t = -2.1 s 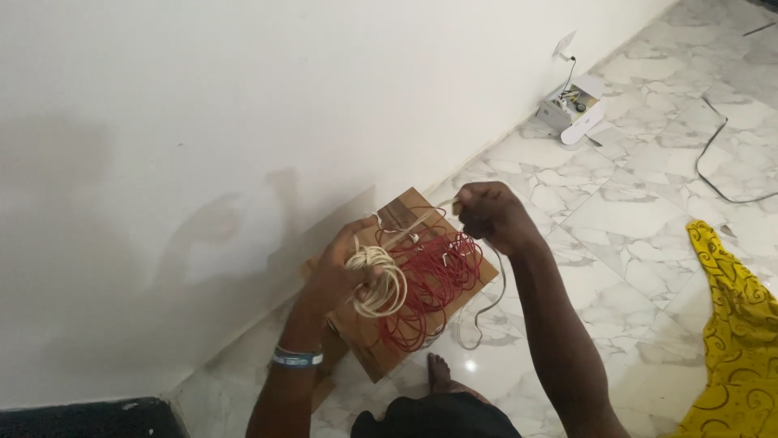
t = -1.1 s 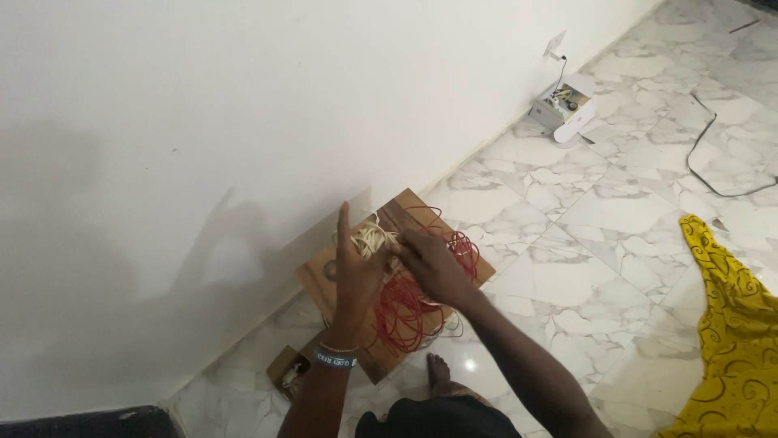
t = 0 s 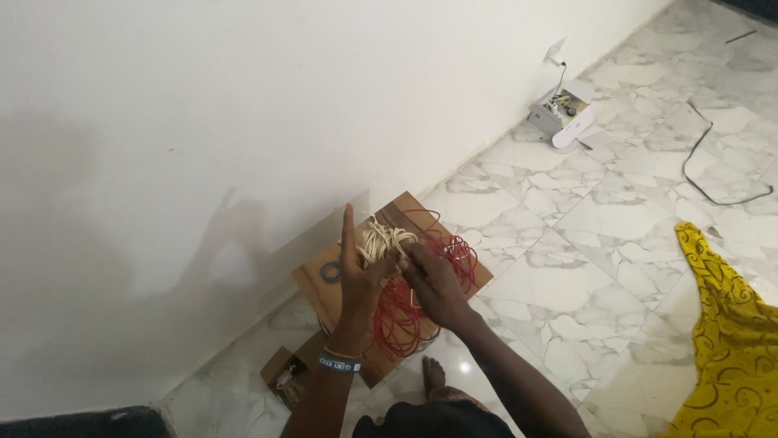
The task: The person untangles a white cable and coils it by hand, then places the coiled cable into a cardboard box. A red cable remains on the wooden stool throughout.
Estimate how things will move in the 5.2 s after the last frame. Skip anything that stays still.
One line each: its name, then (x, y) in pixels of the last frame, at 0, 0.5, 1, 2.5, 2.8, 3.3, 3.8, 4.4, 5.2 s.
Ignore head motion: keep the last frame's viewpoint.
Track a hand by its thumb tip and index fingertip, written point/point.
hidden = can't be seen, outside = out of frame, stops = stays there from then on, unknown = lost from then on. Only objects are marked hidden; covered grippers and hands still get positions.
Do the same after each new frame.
white cable: (384, 243) (382, 251) (403, 265) (371, 246) (382, 251) (378, 259) (380, 257) (376, 264) (380, 279)
left hand: (391, 254)/(352, 207) (358, 238)/(366, 210) (421, 286)/(415, 238) (380, 251)/(350, 202) (391, 262)/(366, 207) (382, 268)/(354, 216) (396, 268)/(370, 220) (393, 281)/(367, 233) (374, 285)/(359, 243)
right hand: (401, 261)/(397, 257) (423, 290)/(429, 303) (418, 254)/(417, 247) (464, 264)/(466, 257) (438, 268)/(441, 264) (424, 282)/(419, 272) (419, 287)/(408, 275) (405, 277)/(395, 268) (406, 279)/(400, 259)

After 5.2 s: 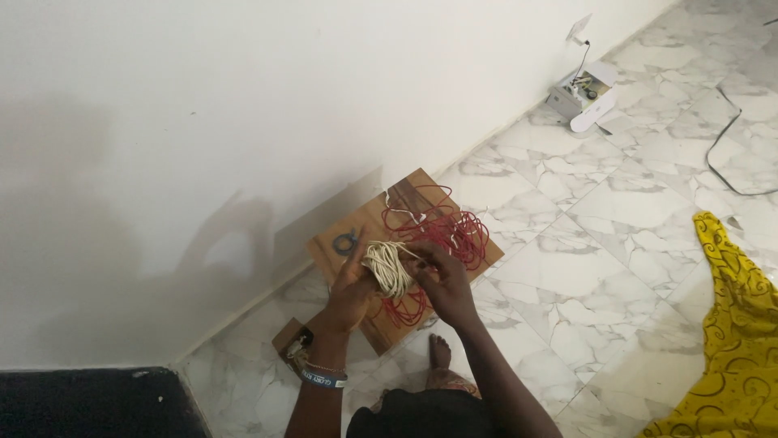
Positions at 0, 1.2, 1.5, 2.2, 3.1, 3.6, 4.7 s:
white cable: (388, 266) (423, 278) (415, 280) (382, 274) (408, 288) (400, 257) (412, 274)
left hand: (382, 272)/(367, 229) (353, 253)/(350, 232) (351, 255)/(347, 229) (348, 249)/(339, 228) (382, 249)/(383, 237) (422, 271)/(416, 261) (410, 264)/(409, 257)
right hand: (414, 267)/(408, 247) (426, 276)/(422, 250) (422, 273)/(415, 253) (417, 288)/(422, 290) (401, 260)/(407, 258) (409, 247)/(416, 244) (424, 259)/(406, 248)

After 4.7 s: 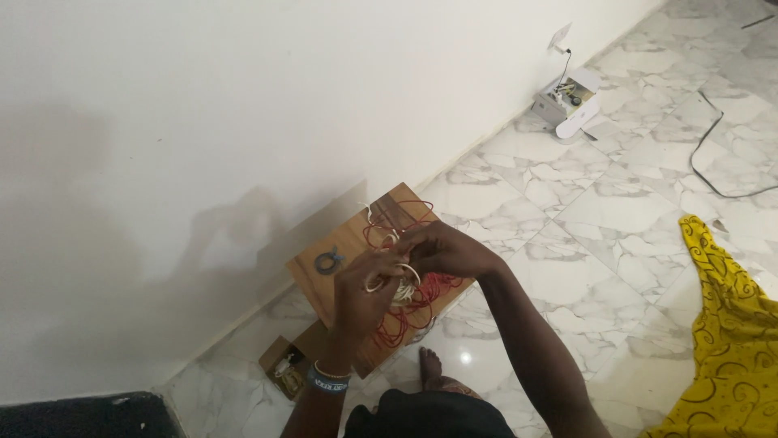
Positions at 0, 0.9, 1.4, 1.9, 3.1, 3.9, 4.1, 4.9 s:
white cable: (402, 283) (423, 257) (438, 248) (433, 249) (426, 263) (422, 286) (431, 271) (399, 260)
left hand: (400, 273)/(399, 267) (378, 258)/(389, 238) (368, 258)/(366, 253) (420, 240)/(423, 223) (416, 262)/(416, 256) (416, 272)/(416, 259) (416, 278)/(413, 265) (363, 238)/(355, 240)
right hand: (414, 267)/(396, 257) (452, 245)/(451, 237) (468, 236)/(473, 229) (445, 240)/(452, 230) (437, 246)/(424, 235) (432, 257)/(425, 251) (443, 257)/(437, 248) (418, 310)/(408, 229)

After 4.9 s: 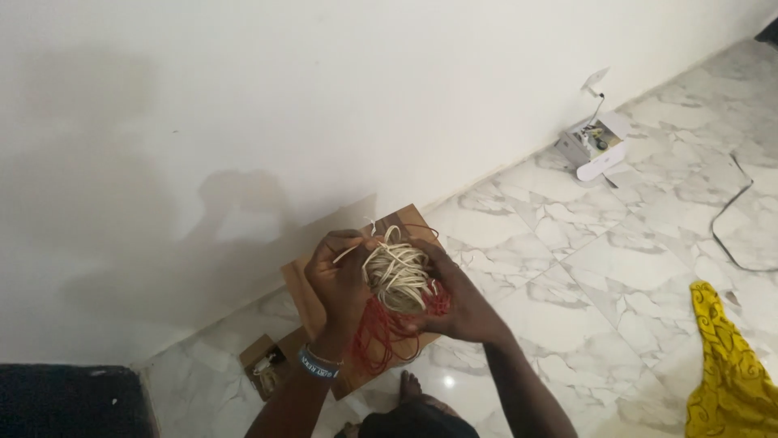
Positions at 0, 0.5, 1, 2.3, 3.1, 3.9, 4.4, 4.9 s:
white cable: (397, 273) (309, 320) (298, 356) (322, 363) (324, 362) (319, 349) (306, 371) (306, 371)
small coiled blue cable: (326, 275) (326, 275) (326, 275) (326, 275) (326, 275) (326, 275) (326, 275) (308, 311)
left hand: (366, 245)/(358, 245) (299, 332)/(282, 289) (301, 359)/(290, 330) (311, 365)/(306, 365) (317, 373)/(321, 355) (324, 362)/(323, 362) (305, 306)/(303, 294) (309, 296)/(303, 280)
right hand: (407, 325)/(412, 243) (345, 315)/(343, 280) (324, 351)/(324, 334) (316, 358)/(312, 349) (321, 362)/(314, 354) (316, 369)/(310, 358) (311, 298)/(305, 285) (319, 268)/(318, 258)

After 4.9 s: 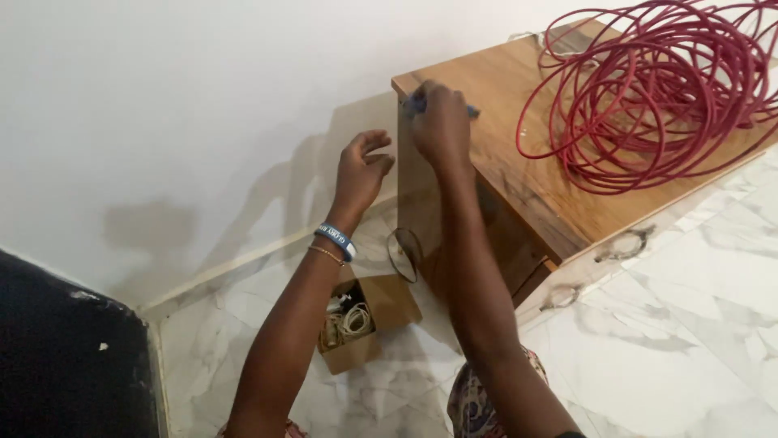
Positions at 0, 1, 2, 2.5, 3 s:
small coiled blue cable: (423, 106) (353, 273) (360, 287) stops
left hand: (392, 163)/(386, 136) (345, 274)/(348, 279) (359, 302)/(357, 297) (360, 306)/(358, 305) (347, 304)/(348, 299)
right hand: (418, 113)/(419, 100) (353, 260)/(346, 260) (362, 279)/(360, 274) (357, 299)/(354, 278) (375, 283)/(396, 261)

